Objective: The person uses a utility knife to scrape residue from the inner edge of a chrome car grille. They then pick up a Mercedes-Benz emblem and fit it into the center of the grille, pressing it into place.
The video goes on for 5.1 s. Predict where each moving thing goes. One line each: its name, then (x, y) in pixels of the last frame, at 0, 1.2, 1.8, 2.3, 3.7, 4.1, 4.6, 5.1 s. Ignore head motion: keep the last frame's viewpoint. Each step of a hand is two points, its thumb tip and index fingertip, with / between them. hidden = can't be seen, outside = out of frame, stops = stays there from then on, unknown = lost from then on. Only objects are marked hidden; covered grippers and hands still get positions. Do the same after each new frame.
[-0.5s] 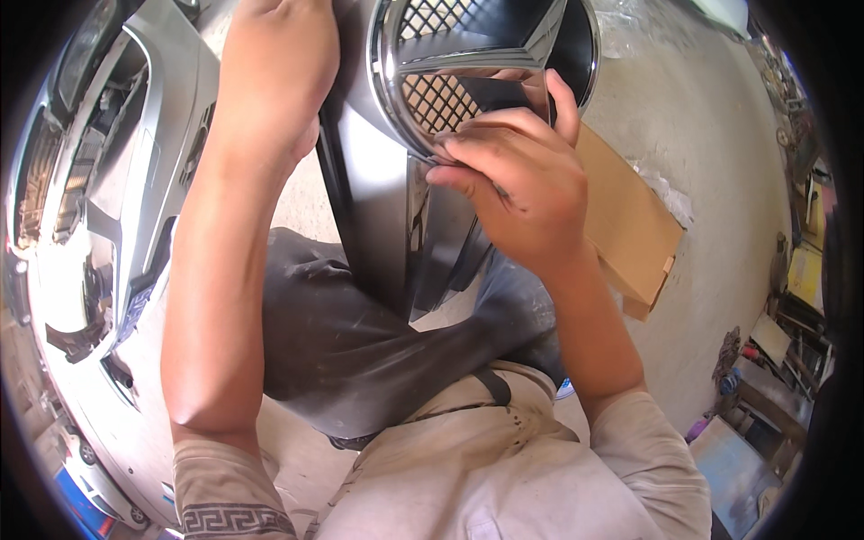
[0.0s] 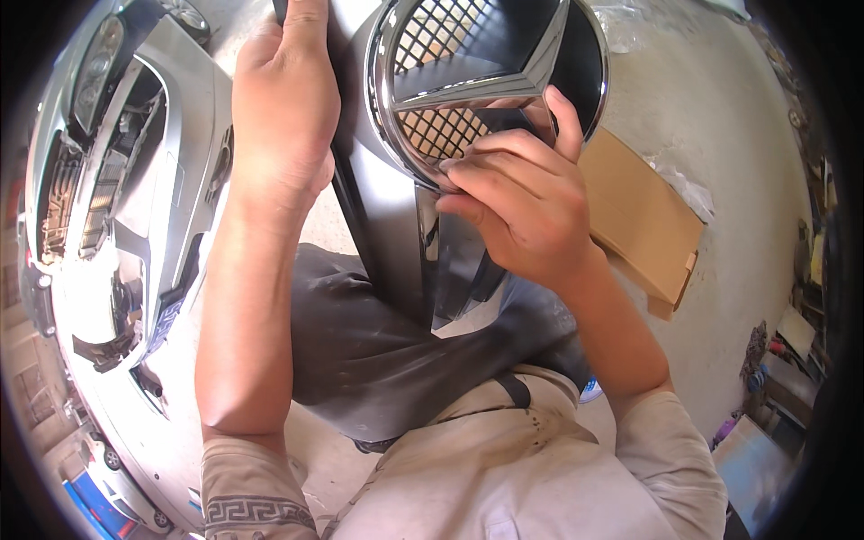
silver and chrome car grille: (398, 175) (492, 8) (508, 44) (536, 38) (535, 25) (519, 1) outside outside
round chrome Mercedes-Benz emblem: (497, 84) (583, 137) (594, 160) (602, 171) (565, 181) (543, 175) (519, 134) (529, 227)
left hand: outside outside outside outside (508, 116)/(377, 8) (431, 92)/(307, 31) (398, 60)/(337, 7) (287, 171)/(213, 28)
right hand: (445, 201)/(463, 176) (732, 167)/(733, 100) (728, 153)/(692, 91) (734, 166)/(684, 88) (656, 156)/(686, 113) (626, 145)/(669, 95) (620, 96)/(649, 65) (646, 329)/(670, 136)

